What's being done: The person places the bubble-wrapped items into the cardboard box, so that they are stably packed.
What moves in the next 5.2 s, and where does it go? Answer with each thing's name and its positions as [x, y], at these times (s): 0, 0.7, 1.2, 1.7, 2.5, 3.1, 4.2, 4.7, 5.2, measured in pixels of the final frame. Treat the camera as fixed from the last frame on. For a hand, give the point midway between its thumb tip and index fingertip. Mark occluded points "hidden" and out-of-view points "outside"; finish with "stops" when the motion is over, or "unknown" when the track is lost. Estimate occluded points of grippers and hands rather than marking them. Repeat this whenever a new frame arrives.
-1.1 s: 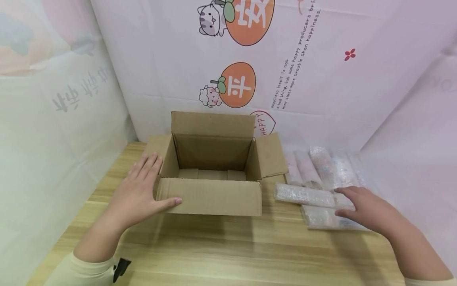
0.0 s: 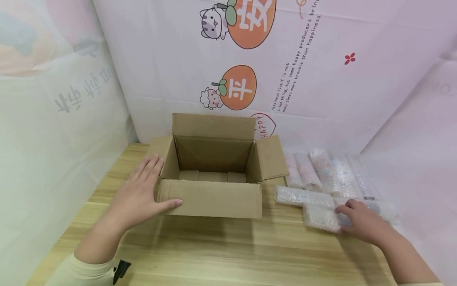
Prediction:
bubble-wrapped grey tube: [337, 221] [342, 192] [330, 160] [303, 137] [250, 122] [224, 131] [212, 176] hidden hidden
right hand: [341, 223] [342, 190] [336, 163] [309, 140] [256, 123] [227, 133] [220, 147] [228, 142] [248, 129]

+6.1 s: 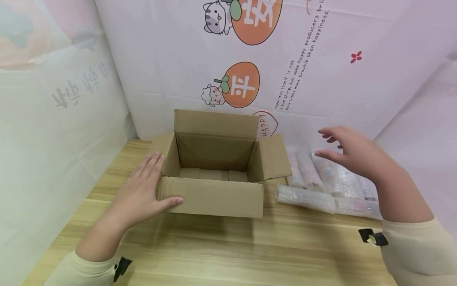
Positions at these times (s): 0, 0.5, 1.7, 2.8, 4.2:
bubble-wrapped white tube: [309, 199] [309, 199] [309, 199] [308, 201] [320, 166]
right hand: [321, 144] [322, 177] [313, 200] [313, 201] [328, 168]

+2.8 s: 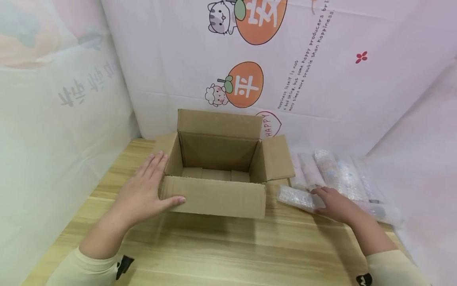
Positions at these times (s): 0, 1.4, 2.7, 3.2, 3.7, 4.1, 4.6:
bubble-wrapped white tube: [311, 202] [323, 167] [303, 123] [270, 115] [240, 123] [228, 133] [223, 140]
right hand: [316, 202] [332, 169] [314, 126] [284, 118] [253, 124] [239, 133] [234, 140]

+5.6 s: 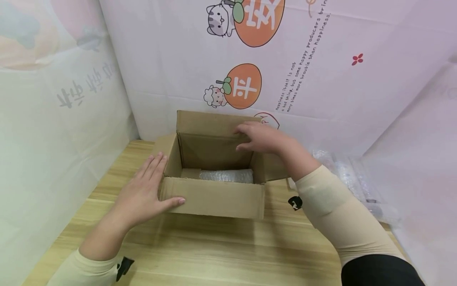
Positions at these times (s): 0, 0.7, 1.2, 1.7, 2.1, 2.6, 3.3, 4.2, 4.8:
bubble-wrapped tube with pink mark: [377, 211] [377, 211] [377, 211] [377, 211] [377, 211] [377, 211] [362, 211] [361, 213] [358, 214]
right hand: [239, 141] [270, 132] [298, 135] [322, 145] [337, 161] [348, 190] [355, 209] [362, 210] [356, 204]

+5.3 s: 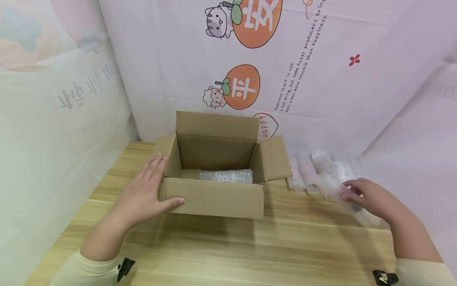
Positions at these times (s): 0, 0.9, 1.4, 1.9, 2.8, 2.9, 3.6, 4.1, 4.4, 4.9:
bubble-wrapped tube with pink mark: [347, 199] [332, 166] [319, 146] [299, 132] [249, 122] [243, 124] [223, 138] [222, 158] [218, 165] [218, 165]
right hand: [345, 192] [332, 163] [321, 146] [301, 132] [251, 121] [246, 122] [224, 138] [222, 142] [226, 140] [247, 136]

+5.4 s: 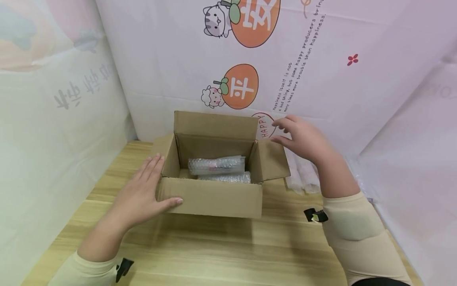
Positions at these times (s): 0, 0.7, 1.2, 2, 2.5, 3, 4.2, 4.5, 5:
bubble-wrapped pale pink tube: [293, 173] [293, 173] [293, 173] [293, 171] [293, 171] [295, 165] [307, 133] [298, 119] [269, 122]
right hand: [277, 134] [305, 145] [299, 163] [294, 175] [295, 175] [301, 169] [314, 139] [307, 132] [283, 134]

